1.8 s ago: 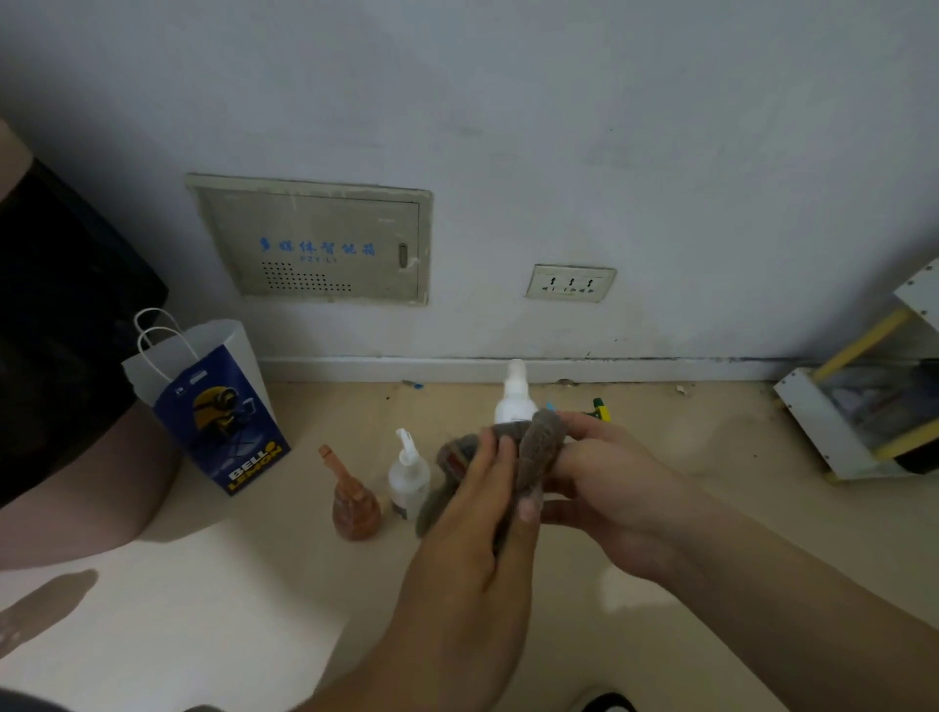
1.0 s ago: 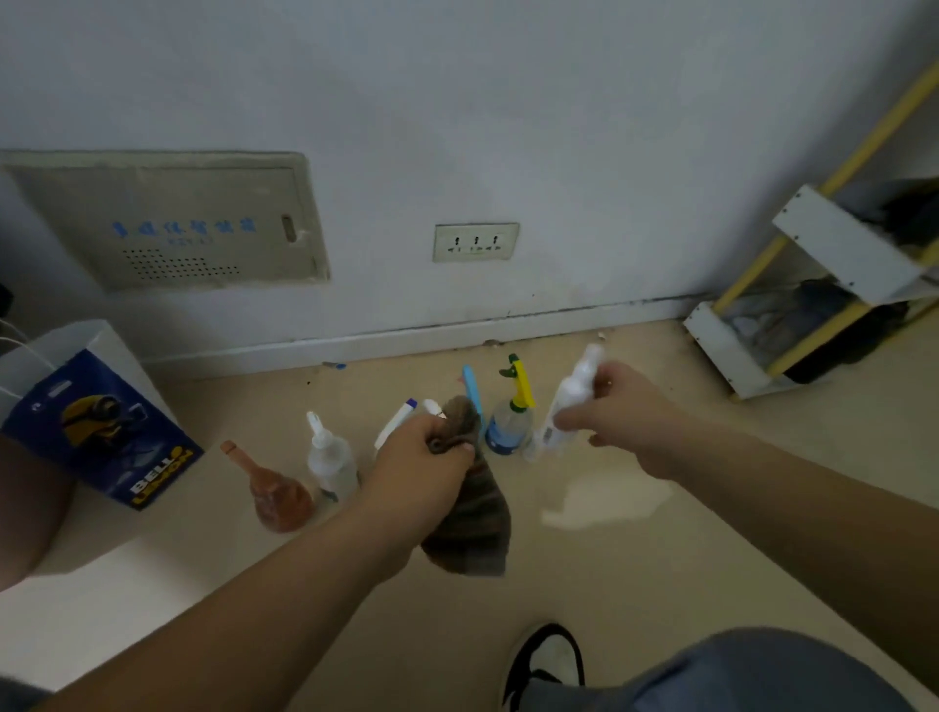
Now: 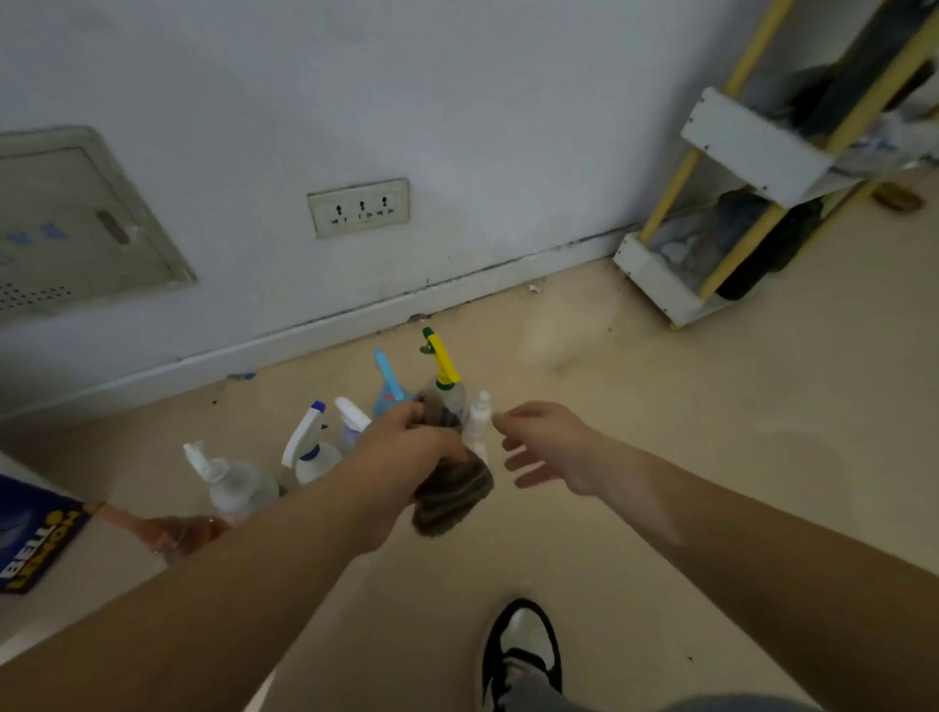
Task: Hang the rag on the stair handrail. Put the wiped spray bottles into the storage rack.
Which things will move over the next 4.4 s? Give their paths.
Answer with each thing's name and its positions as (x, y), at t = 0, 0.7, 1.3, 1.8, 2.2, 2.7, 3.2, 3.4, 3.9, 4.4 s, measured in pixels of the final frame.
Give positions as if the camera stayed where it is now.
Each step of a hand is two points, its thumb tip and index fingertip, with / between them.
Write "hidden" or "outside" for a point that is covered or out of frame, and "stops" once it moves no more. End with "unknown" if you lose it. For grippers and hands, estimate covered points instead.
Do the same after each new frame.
left hand: (460, 457)/(459, 425) outside unknown
right hand: (494, 420)/(504, 426) outside unknown

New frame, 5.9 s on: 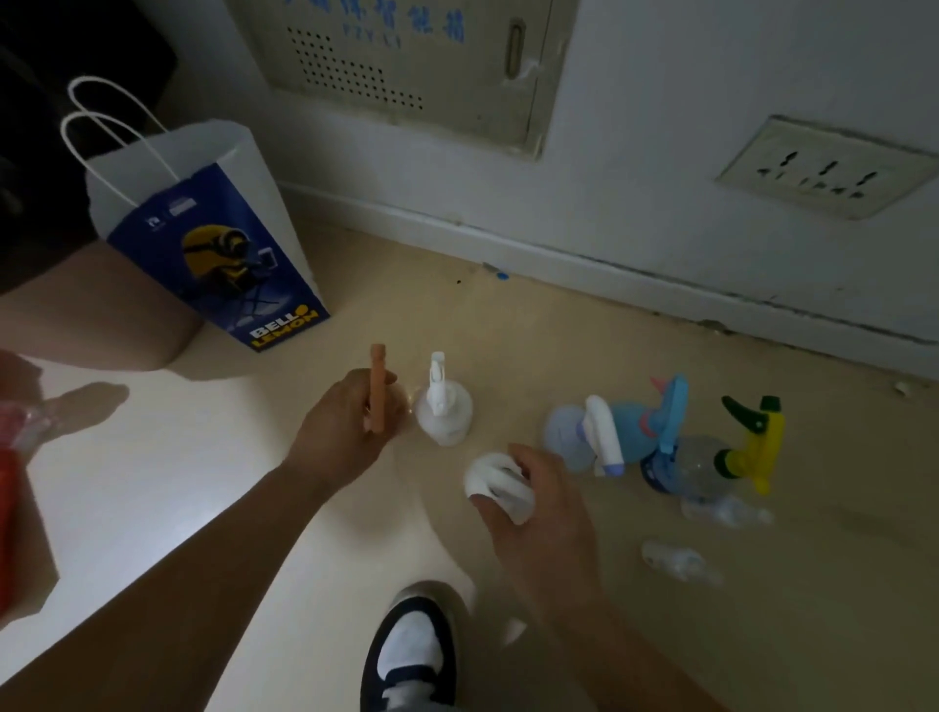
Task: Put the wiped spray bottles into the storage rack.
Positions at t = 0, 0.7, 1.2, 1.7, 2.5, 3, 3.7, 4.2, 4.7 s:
orange spray bottle: (381, 401) (398, 458) (444, 401) (479, 392) hidden hidden hidden hidden hidden
all-white trigger spray bottle: (443, 405) (443, 405) (469, 401) (502, 393) hidden hidden hidden hidden hidden
white spray bottle with dark blue nozzle: (499, 486) (498, 488) (584, 528) (579, 479) hidden hidden hidden hidden hidden
lavender spray bottle with white trigger: (580, 436) (580, 436) (580, 436) (575, 396) hidden hidden hidden hidden hidden
left hand: (408, 424)/(398, 396) (443, 434)/(432, 387) (488, 407)/(465, 425) (530, 409)/(503, 416) unknown
right hand: (480, 494)/(507, 450) (473, 489)/(503, 475) (559, 498)/(639, 447) (558, 449)/(577, 427) unknown

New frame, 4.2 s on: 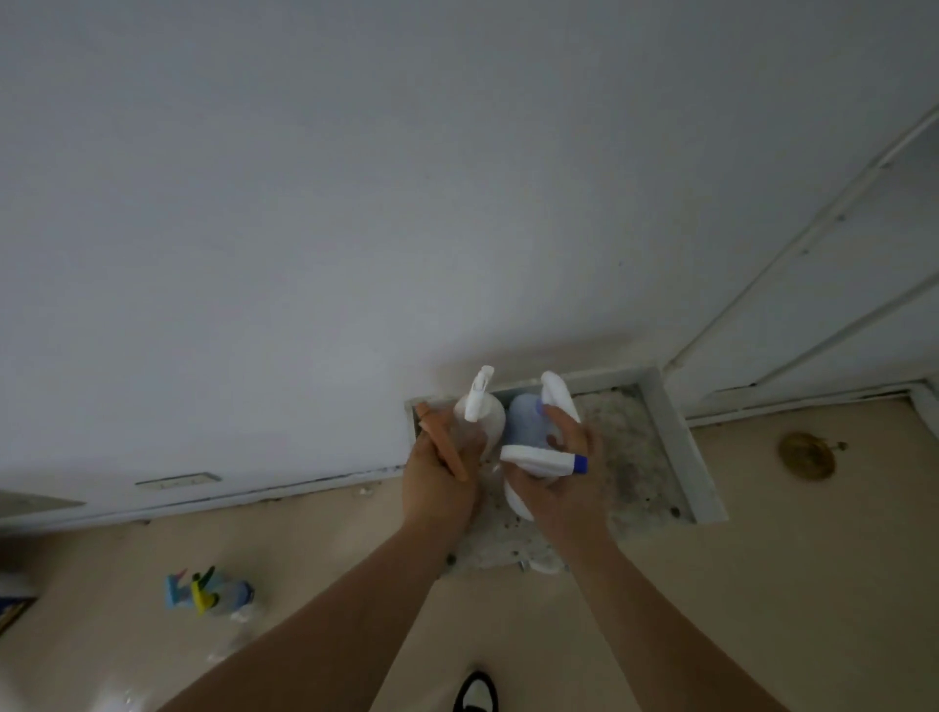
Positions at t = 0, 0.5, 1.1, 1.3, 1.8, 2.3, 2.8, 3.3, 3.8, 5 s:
small white spray bottle: (224, 650) (224, 650) (224, 650) (224, 650) (224, 650) (224, 650) (176, 646) (177, 597) (125, 649) (531, 557)
small white spray bottle: (244, 612) (244, 612) (244, 612) (244, 612) (244, 612) (244, 612) (258, 607) (224, 612) (223, 666) (750, 701)
orange spray bottle: (443, 445) (454, 474) (457, 495) stops
white spray bottle with dark blue nozzle: (530, 480) (537, 486) (548, 494) stops
sky-blue spray bottle: (180, 592) (180, 592) (180, 592) (180, 592) (180, 592) (180, 592) (180, 592) (196, 599) (159, 644) (555, 654)
clear spray bottle with yellow-green trigger: (219, 593) (219, 593) (219, 593) (219, 593) (219, 593) (219, 593) (219, 593) (210, 609) (196, 653) (673, 589)
left hand: (484, 424)/(463, 414) (491, 506)/(476, 502) (420, 577)/(395, 529) (322, 631)/(319, 596) outside (228, 658)/(223, 636) (172, 629)/(184, 640) (185, 594)/(181, 595) (139, 639)/(145, 628) (578, 567)/(534, 591)
right hand: (499, 465)/(549, 416) (513, 475)/(580, 410) (527, 569)/(553, 551) (369, 612)/(376, 620) (123, 670)/(125, 680) (226, 635)/(232, 613) (253, 587)/(256, 592) (188, 603)/(203, 609) (204, 634)/(204, 651) (702, 556)/(747, 617)

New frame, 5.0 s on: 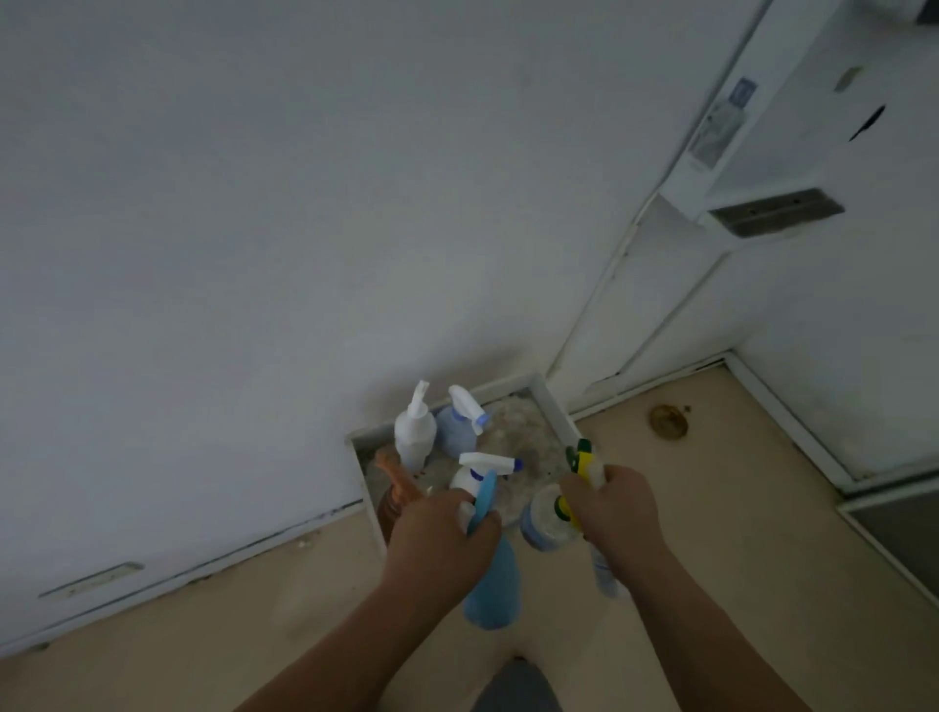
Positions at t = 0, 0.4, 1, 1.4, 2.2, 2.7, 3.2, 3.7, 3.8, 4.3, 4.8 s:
small white spray bottle: (465, 515) (552, 440) (566, 436) (575, 433) (550, 456) (540, 458) stops
small white spray bottle: (605, 558) (604, 437) (572, 417) (574, 425) (569, 426) (555, 432) stops
all-white trigger spray bottle: (415, 432) (415, 432) (415, 432) (415, 432) (415, 432) (415, 432) (415, 432) (427, 423) (422, 426) (401, 428) (392, 431)
sky-blue spray bottle: (491, 573) (572, 438) (544, 409) (554, 403) (507, 439) stops
clear spray bottle with yellow-green trigger: (556, 509) (567, 406) (531, 384) stops
left hand: (495, 508)/(470, 531) (563, 432)/(555, 439) (537, 419)/(532, 423) (580, 413)/(572, 416) (552, 458)/(545, 452) (558, 450)/(553, 443) (395, 391)/(374, 387) (427, 409)/(441, 384) (420, 422)/(428, 388) (404, 401)/(385, 405) (392, 410)/(377, 411)
right hand: (570, 485)/(595, 510) (563, 401)/(579, 410) (539, 369)/(538, 390) (586, 407)/(571, 414) (561, 421)/(556, 413) (552, 382)/(547, 381) (443, 399)/(449, 383) (449, 397)/(449, 390) stops

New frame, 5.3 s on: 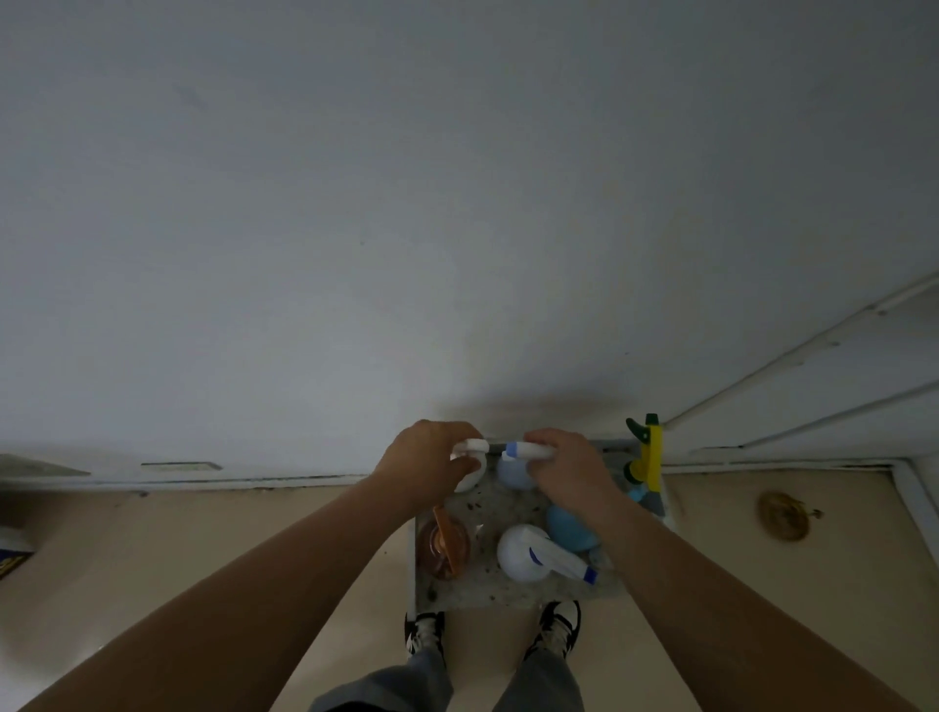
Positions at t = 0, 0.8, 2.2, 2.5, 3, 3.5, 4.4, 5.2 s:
orange spray bottle: (445, 543) (445, 543) (445, 543) (445, 543) (450, 526) (449, 524) (439, 513) (457, 523)
white spray bottle with dark blue nozzle: (528, 553) (528, 553) (528, 553) (524, 554) (504, 522) stops
clear spray bottle with yellow-green trigger: (640, 467) (626, 464) (599, 478) stops
left hand: (475, 458)/(481, 443) (534, 451)/(537, 412) (468, 495)/(472, 486) (395, 566)/(407, 507) (460, 515)/(448, 501) (458, 523)/(456, 515) (457, 551)/(468, 549) (469, 514)/(461, 509)
right hand: (530, 465)/(523, 441) (621, 419)/(650, 383) (582, 475)/(596, 472) (534, 560)/(539, 542) (523, 510)/(519, 502) (518, 514)/(511, 505) (532, 505)/(532, 505) (520, 511)/(502, 490)

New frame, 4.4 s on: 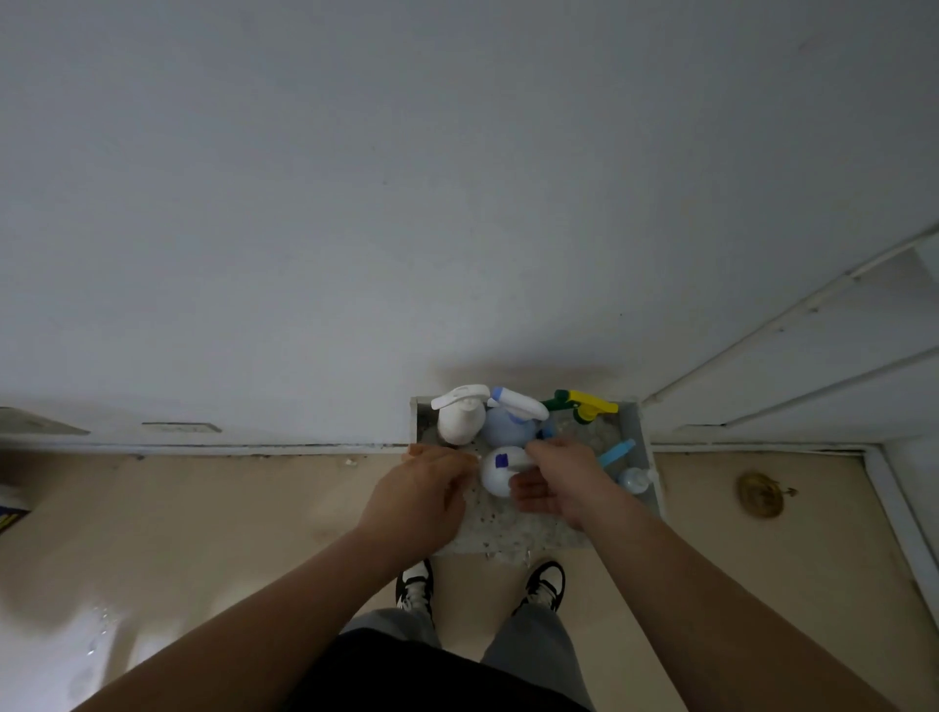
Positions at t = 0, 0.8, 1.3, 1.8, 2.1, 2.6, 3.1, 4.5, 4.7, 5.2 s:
orange spray bottle: (440, 460) (457, 472) (448, 472) stops
sky-blue spray bottle: (610, 458) (610, 458) (610, 458) (610, 458) (610, 458) (610, 458) (610, 458) (591, 481) stops
clear spray bottle with yellow-green trigger: (581, 418) (581, 418) (581, 418) (581, 418) (581, 418) (584, 408) (593, 413) (601, 415) stops
left hand: (459, 486)/(470, 484) (470, 455)/(462, 453) (451, 402)/(440, 374) (457, 403)/(468, 392) (463, 404)/(473, 386) (524, 412)/(514, 394) (520, 402)/(515, 394) (581, 504)/(562, 485) (579, 509)/(565, 492) (610, 528)/(598, 510)
right hand: (528, 450)/(528, 453) (517, 456)/(501, 439) (527, 409)/(527, 397) (500, 409)/(491, 394) (509, 407)/(491, 369) (597, 417)/(585, 411) (608, 433)/(617, 407) (579, 464)/(556, 444) (582, 454)/(562, 431) (625, 441)/(616, 431)

